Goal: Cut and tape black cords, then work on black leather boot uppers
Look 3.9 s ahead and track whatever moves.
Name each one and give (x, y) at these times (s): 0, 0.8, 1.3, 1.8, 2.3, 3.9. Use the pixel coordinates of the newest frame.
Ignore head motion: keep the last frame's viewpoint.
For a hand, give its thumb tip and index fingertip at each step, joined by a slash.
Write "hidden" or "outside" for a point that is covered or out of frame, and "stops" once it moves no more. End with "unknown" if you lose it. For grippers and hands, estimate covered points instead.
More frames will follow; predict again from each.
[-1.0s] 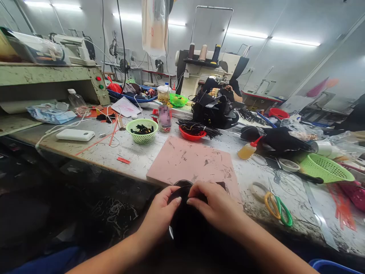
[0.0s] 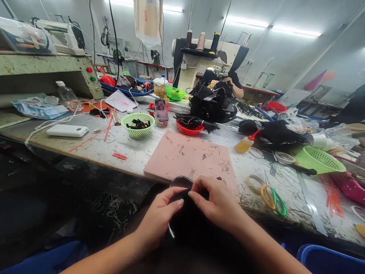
black leather boot upper: (185, 209) (186, 207) (190, 207) (188, 207) (194, 209) (200, 207)
left hand: (187, 200)/(189, 191) (186, 195)/(185, 196) (189, 196)/(189, 197) (190, 208)/(188, 212) (195, 208)/(200, 204) (199, 198)/(202, 197)
right hand: (192, 192)/(193, 197) (197, 195)/(199, 199) (197, 194)/(201, 199) (195, 205)/(201, 204) (203, 202)/(207, 205) (202, 193)/(200, 182)

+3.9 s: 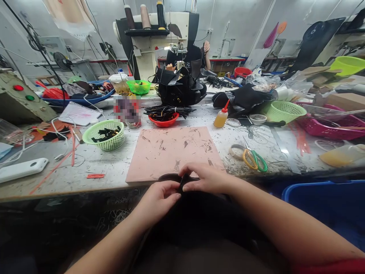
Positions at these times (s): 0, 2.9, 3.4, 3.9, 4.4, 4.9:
black leather boot upper: (185, 204) (207, 175) (172, 186) (171, 190) (164, 206) (157, 207)
left hand: (182, 195)/(186, 193) (192, 198)/(200, 180) (173, 215)/(179, 180) (161, 228)/(185, 202) (156, 201)/(167, 182) (155, 188)/(162, 174)

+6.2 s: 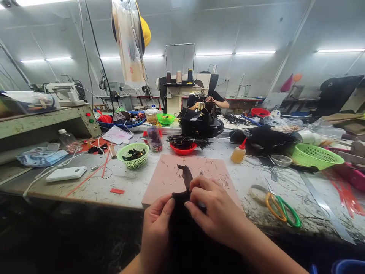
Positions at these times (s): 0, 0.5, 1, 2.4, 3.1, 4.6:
black leather boot upper: (184, 227) (180, 230) (179, 226) (171, 226) (176, 221) (179, 225)
left hand: (175, 200)/(179, 194) (175, 206)/(176, 196) (171, 202)/(172, 196) (162, 215)/(174, 208) (170, 210)/(180, 193) (174, 207)/(187, 199)
right hand: (189, 203)/(194, 210) (185, 210)/(190, 213) (186, 203)/(192, 207) (173, 200)/(174, 196) (179, 194)/(182, 195) (183, 196)/(187, 204)

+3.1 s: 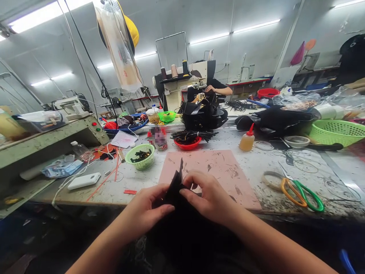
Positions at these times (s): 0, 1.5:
left hand: (175, 207)/(184, 189) (179, 204)/(192, 195)
right hand: (183, 190)/(186, 191) (187, 192)/(192, 200)

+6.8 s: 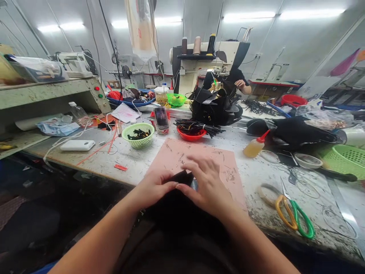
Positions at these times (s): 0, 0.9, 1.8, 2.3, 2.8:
black leather boot upper: (178, 204) (180, 198) (178, 184) (177, 181) (174, 180)
left hand: (179, 183)/(181, 188) (173, 189)/(172, 197) (159, 165)/(163, 169) (154, 158)/(155, 156) (152, 158)/(154, 156)
right hand: (181, 183)/(184, 175) (183, 187)/(196, 187) (198, 166)/(204, 172) (188, 154)/(187, 153) (183, 152)/(182, 150)

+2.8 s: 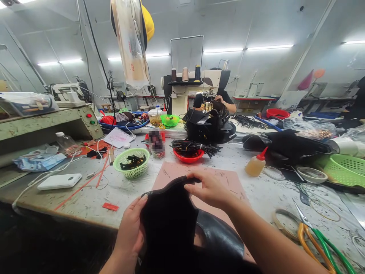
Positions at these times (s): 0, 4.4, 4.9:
black leather boot upper: (180, 227) (288, 139) (288, 139)
black leather boot upper: hidden outside (204, 250)
left hand: (152, 196)/(153, 193) outside/(195, 214) outside/(170, 227)

